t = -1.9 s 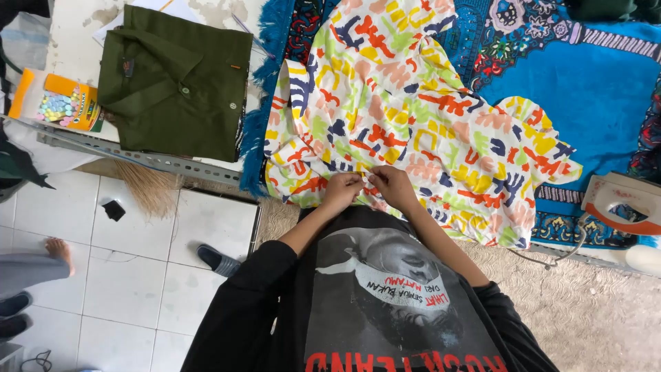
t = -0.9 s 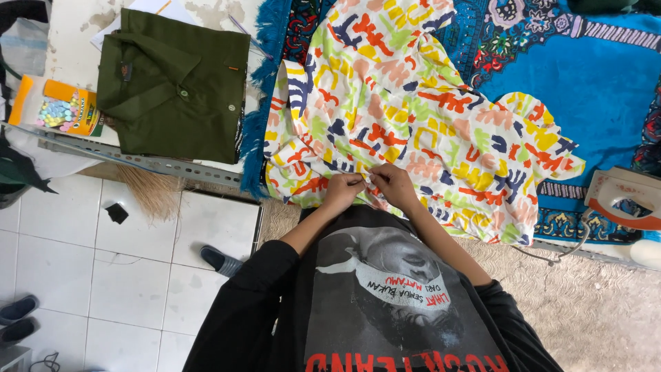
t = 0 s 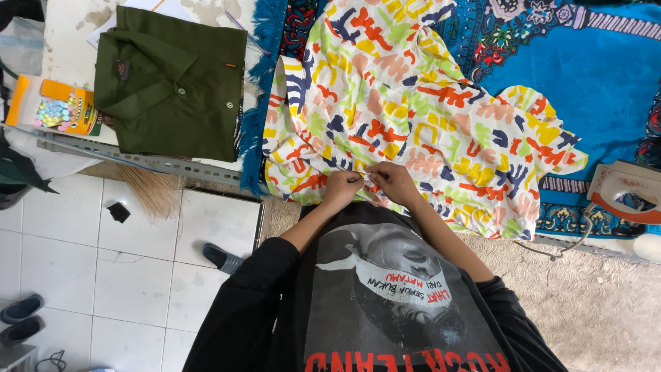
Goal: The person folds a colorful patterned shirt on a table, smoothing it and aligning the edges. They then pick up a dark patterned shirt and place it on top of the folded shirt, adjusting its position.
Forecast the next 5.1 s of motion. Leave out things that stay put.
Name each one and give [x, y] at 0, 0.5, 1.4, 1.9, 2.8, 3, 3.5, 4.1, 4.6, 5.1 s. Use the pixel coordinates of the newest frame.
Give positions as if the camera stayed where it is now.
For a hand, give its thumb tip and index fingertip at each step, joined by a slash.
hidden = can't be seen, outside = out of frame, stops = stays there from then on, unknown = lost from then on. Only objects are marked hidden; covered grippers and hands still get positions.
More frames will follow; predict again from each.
left hand: [367, 182]/[364, 179] [367, 180]/[365, 178] [365, 174]/[366, 175] [364, 175]/[365, 177] [365, 176]/[367, 178] [365, 176]/[366, 180] [365, 175]/[364, 171] [365, 179]/[364, 174] [362, 187]/[363, 162] [287, 169]/[270, 171]
right hand: [370, 175]/[366, 170] [366, 181]/[368, 172] [367, 178]/[368, 169] [371, 175]/[367, 166] [367, 180]/[370, 162] [367, 180]/[370, 162] [370, 179]/[372, 162] [375, 173]/[375, 173] [373, 188]/[382, 177] [531, 223]/[552, 241]

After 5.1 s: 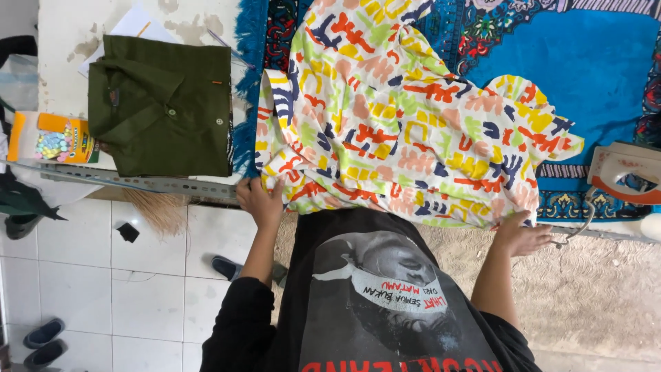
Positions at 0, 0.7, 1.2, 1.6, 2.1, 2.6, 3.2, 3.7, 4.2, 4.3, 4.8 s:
colorful patterned white shirt: [398, 129] [393, 139] [382, 122] [375, 98] outside [407, 72] [414, 65] [404, 85] [428, 41] [419, 48] [402, 22]
left hand: [281, 179]/[265, 182] [271, 200]/[265, 206] [250, 161]/[254, 152] [234, 64]/[244, 54] outside [265, 170]/[252, 162] [234, 135]/[228, 119] [256, 188]/[241, 184] [226, 41]/[223, 34] [236, 67]/[235, 77] [249, 33]/[244, 23]
right hand: [531, 212]/[554, 228] [508, 228]/[503, 239] [534, 181]/[521, 187] [603, 96]/[565, 89] outside [548, 154]/[540, 157] [541, 156]/[550, 152] [537, 197]/[544, 197] outside/[639, 93] [625, 91]/[625, 101] [585, 72]/[613, 62]

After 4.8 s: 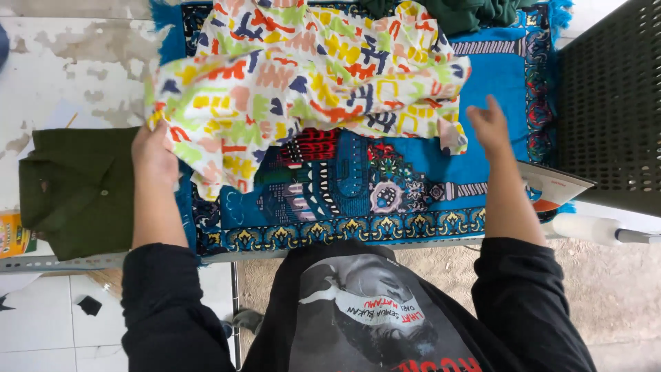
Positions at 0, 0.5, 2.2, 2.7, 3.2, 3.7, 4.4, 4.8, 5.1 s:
colorful patterned white shirt: [305, 88] [312, 81] [314, 27] [314, 121] [310, 141] [318, 147] [321, 133] [320, 127] [325, 126]
left hand: [164, 118]/[160, 108] [228, 156]/[216, 152] unknown
right hand: [468, 107]/[490, 96] [418, 135]/[428, 139] [652, 46]/[639, 19] [492, 173]/[494, 177] [502, 206]/[501, 203] [475, 241]/[481, 240] [452, 126]/[450, 126] [456, 101]/[458, 106] [456, 101]/[467, 99]

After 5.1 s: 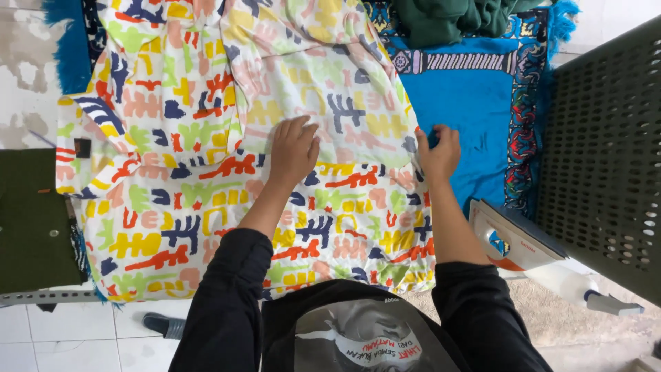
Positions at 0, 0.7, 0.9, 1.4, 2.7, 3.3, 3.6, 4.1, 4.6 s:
colorful patterned white shirt: [258, 160] [256, 141] [256, 141] [263, 143] [285, 162] [284, 159] [279, 160] [255, 166] [248, 164]
left hand: [316, 136]/[316, 125] [353, 49]/[388, 21] [379, 36]/[388, 26] [429, 150]/[424, 135] [446, 138]/[451, 128] [455, 144]/[459, 131] [366, 215]/[372, 198] [187, 222]/[156, 210] [180, 222]/[143, 211]
right hand: [420, 133]/[434, 132] [439, 135]/[444, 135] [416, 184]/[426, 177] [420, 266]/[427, 262] [436, 294]/[435, 294] [444, 296]/[441, 295] [420, 269]/[442, 261] [403, 236]/[426, 216] [400, 235]/[423, 216]

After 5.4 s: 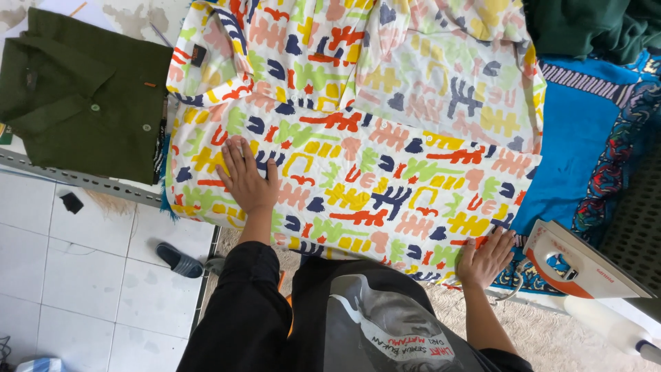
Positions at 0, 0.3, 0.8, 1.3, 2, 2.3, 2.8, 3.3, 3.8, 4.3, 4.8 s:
colorful patterned white shirt: [356, 124] [355, 121] [349, 116] [339, 103] [338, 105] [338, 99] [345, 97] [346, 109] [343, 109] [348, 110] [350, 110]
left hand: [271, 159]/[243, 138] [271, 159]/[243, 138] [319, 149]/[294, 121] [357, 131]/[343, 99] [357, 132]/[342, 102] [358, 131]/[342, 101] [359, 128]/[340, 100] [359, 131]/[342, 105] [357, 129]/[352, 103] [357, 132]/[347, 107] [374, 147]/[372, 143]
right hand: [473, 237]/[500, 226] [472, 237]/[501, 225] [483, 227]/[499, 215] [427, 27]/[427, 3] [459, 90]/[462, 75] [467, 56]/[485, 47] [590, 99]/[584, 102] [546, 158]/[550, 152] [493, 143]/[496, 134] [392, 123]/[391, 117] [390, 130]/[391, 123]

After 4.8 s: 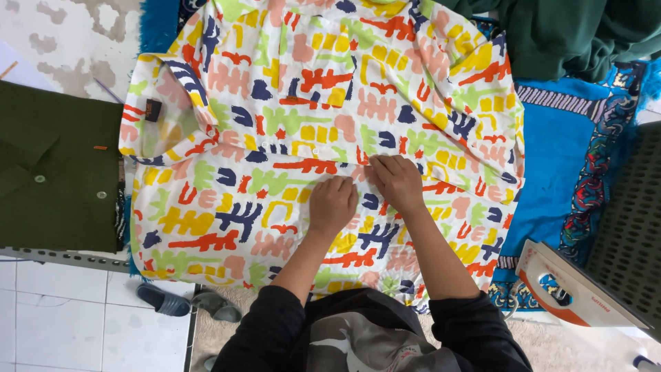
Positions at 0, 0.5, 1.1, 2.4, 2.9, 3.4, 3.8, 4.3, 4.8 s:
left hand: [354, 186]/[352, 181] [368, 166]/[364, 162] [365, 165]/[365, 161] [365, 168]/[367, 170] [360, 166]/[359, 167] [360, 174]/[362, 180] [405, 187]/[403, 183] [409, 179]/[407, 175] [410, 173]/[408, 172]
right hand: [370, 168]/[370, 160] [375, 159]/[373, 155] [379, 158]/[370, 154] [368, 165]/[368, 161] [365, 166]/[365, 164] [395, 172]/[396, 164] [440, 172]/[439, 171] [414, 171]/[413, 169] [421, 170]/[418, 169]

